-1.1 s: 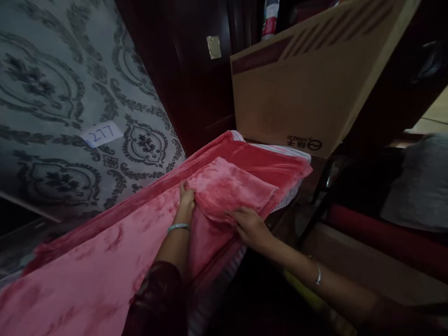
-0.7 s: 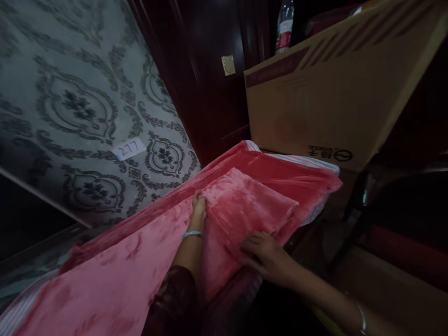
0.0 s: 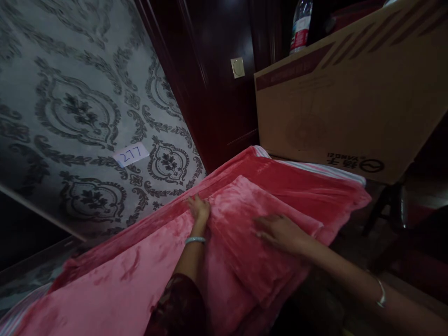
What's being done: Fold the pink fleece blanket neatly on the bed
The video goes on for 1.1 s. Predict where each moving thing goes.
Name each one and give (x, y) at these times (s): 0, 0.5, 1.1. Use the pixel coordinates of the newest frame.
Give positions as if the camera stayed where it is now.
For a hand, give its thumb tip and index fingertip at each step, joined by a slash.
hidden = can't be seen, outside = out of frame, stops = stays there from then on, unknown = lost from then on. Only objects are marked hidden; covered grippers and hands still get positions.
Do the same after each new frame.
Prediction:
pink fleece blanket: (199, 261) (207, 254) (202, 256)
left hand: (205, 201)/(199, 194) (219, 204)/(208, 199) (219, 203)/(208, 195)
right hand: (254, 234)/(249, 221) (241, 201)/(240, 191) (239, 195)/(238, 188)

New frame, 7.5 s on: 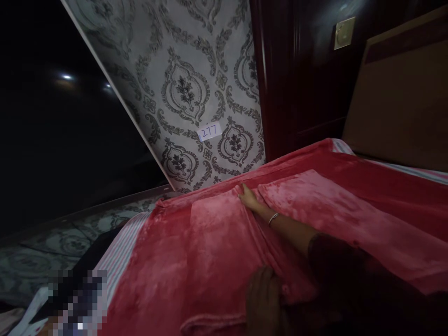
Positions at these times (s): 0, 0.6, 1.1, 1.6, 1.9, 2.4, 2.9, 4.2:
pink fleece blanket: (280, 243) (284, 246) (284, 246) (286, 247) (289, 240) (278, 242) (273, 238) (287, 240)
left hand: (268, 294)/(277, 280) (278, 306)/(288, 284) (282, 309)/(288, 280) (290, 306)/(291, 278) (229, 263)/(218, 241) (233, 278)/(225, 252) (232, 279)/(225, 254) (220, 215)/(212, 207)
right hand: (239, 196)/(239, 184) (244, 205)/(240, 190) (251, 222)/(256, 221) (256, 222)/(255, 214) (235, 227)/(236, 206) (236, 212)/(236, 201) (243, 196)/(240, 195) (229, 224)/(230, 207)

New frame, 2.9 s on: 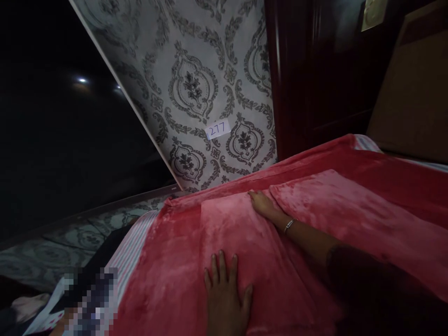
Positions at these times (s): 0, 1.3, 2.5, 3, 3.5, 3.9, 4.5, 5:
pink fleece blanket: (287, 243) (302, 246) (296, 238) (294, 230) (292, 232) (299, 236) (304, 237) (305, 244)
left hand: (242, 285)/(235, 258) (229, 216)/(220, 208) unknown
right hand: (253, 196)/(249, 196) (238, 226)/(239, 208) (345, 274)/(313, 248) (350, 240)/(335, 226) (359, 237)/(352, 215) (363, 238)/(354, 216) (367, 245)/(351, 231) (324, 294)/(309, 287)

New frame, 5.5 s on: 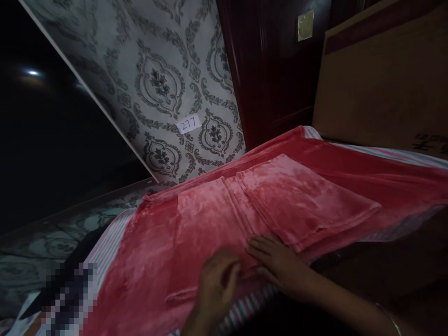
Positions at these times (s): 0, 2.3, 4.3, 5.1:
pink fleece blanket: (255, 213) (270, 201) (298, 198) (281, 173)
left hand: (231, 263)/(237, 258) (262, 126)/(265, 125) (282, 155)/(279, 152) (180, 145)/(178, 134)
right hand: (256, 267)/(243, 246) (294, 196)/(290, 181) (361, 190)/(349, 195) (366, 116)/(357, 112)

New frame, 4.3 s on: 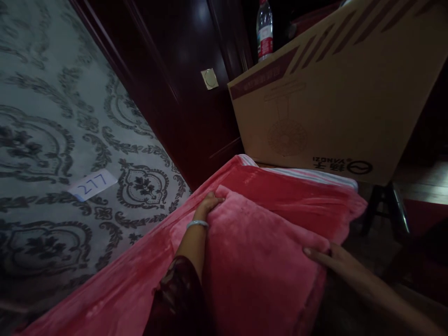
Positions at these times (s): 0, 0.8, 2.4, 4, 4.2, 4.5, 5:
pink fleece blanket: (252, 261) (182, 331) outside (180, 334) outside outside outside
left hand: (226, 200)/(223, 196) outside outside outside/(90, 334) outside/(86, 335) outside outside
right hand: (304, 246)/(296, 246) (266, 207)/(260, 187) (224, 319)/(226, 284) (200, 246)/(203, 238) (197, 248)/(201, 238) (207, 285)/(210, 255) (229, 307)/(220, 275)

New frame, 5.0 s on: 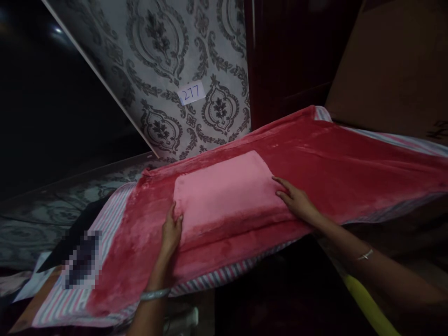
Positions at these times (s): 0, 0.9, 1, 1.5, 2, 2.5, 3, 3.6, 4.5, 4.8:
pink fleece blanket: (227, 194) (226, 197) (227, 197) (226, 199) (225, 201) (222, 202) (223, 200) (224, 204) (224, 201) (229, 204)
left hand: (179, 215)/(174, 203) (178, 217)/(172, 208) (177, 217)/(172, 208) (225, 196)/(219, 182) (234, 205)/(228, 188) (232, 203)/(227, 187) (272, 221)/(267, 194) (276, 231)/(282, 206) (251, 236)/(249, 210) (256, 239)/(251, 211)
right hand: (276, 191)/(271, 177) (277, 193)/(275, 182) (277, 193)/(275, 181) (243, 180)/(235, 167) (241, 192)/(236, 180) (248, 195)/(243, 182) (254, 187)/(242, 180) (244, 164)/(239, 160) (225, 202)/(212, 196) (226, 172)/(221, 167)

